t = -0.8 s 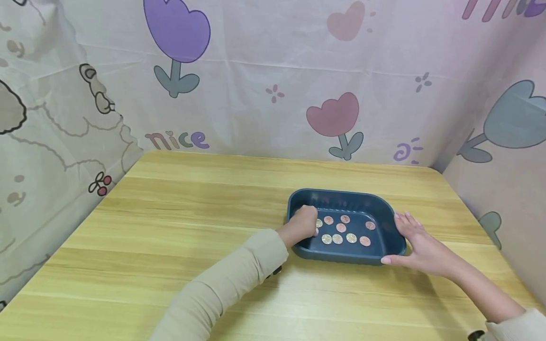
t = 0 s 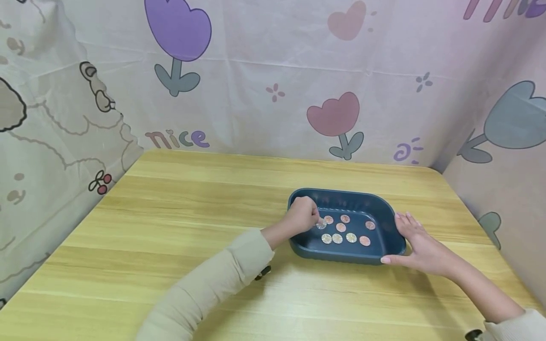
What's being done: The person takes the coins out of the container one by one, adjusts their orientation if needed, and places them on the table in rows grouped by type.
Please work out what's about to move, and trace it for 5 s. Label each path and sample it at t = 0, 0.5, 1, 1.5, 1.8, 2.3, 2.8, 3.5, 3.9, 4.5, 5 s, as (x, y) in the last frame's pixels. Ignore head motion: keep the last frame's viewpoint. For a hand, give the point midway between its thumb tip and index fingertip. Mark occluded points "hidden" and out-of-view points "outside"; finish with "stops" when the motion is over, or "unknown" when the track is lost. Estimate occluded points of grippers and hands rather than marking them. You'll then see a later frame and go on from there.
gold coin: (322, 223) (312, 212) (276, 201) (266, 214) stops
left hand: (310, 223) (303, 212) (268, 203) (256, 215) (257, 217) (258, 215) (292, 196) (323, 207) (326, 217) (323, 223) (325, 222)

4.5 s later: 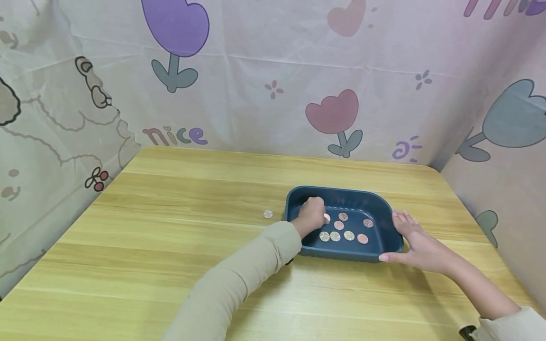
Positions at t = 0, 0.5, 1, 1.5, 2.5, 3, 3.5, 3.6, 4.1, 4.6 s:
copper coin: (327, 218) (330, 220) (326, 212) (304, 211) (265, 233) stops
left hand: (321, 221) (323, 220) (318, 212) (296, 212) (255, 235) (254, 236) (275, 213) (283, 211) (320, 213) (332, 220)

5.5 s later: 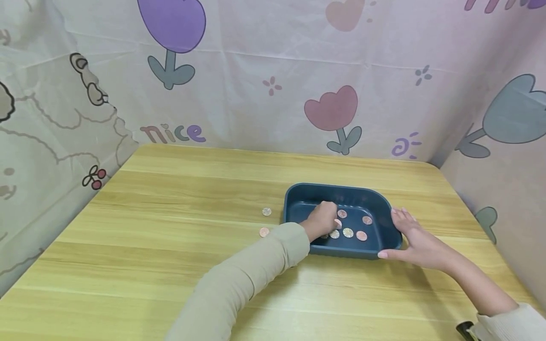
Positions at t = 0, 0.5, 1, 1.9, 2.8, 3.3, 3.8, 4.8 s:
copper coin: (338, 224) (338, 219) (327, 209) (284, 212) (246, 231) stops
left hand: (333, 228) (329, 218) (320, 208) (276, 213) (235, 233) (234, 232) (257, 208) (318, 214)

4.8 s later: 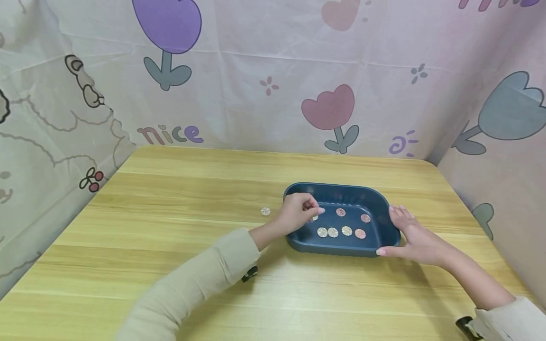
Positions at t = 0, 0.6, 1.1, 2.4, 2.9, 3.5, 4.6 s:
gold coin: (322, 232) (322, 232) (323, 232) (320, 221) (298, 208) (263, 206) (246, 212)
left hand: (317, 213) (320, 231) (319, 235) (313, 221) (290, 210) (254, 209) (235, 215)

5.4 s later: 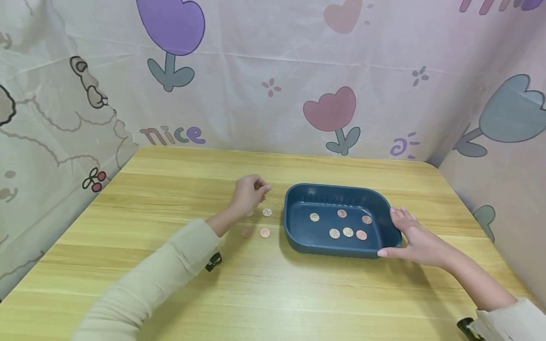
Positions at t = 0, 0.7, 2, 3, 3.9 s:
gold coin: (314, 217) (314, 217) (314, 215) (324, 212) (289, 206)
left hand: (263, 190) (309, 201) (309, 213) (317, 213) (281, 208)

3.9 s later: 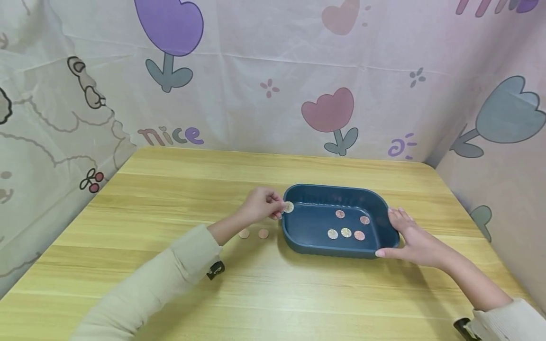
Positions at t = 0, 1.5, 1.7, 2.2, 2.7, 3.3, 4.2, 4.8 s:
gold coin: (288, 207) (229, 211) stops
left hand: (280, 208) (217, 215) (216, 217) (217, 212) (237, 193) (278, 195) (330, 225) (331, 234)

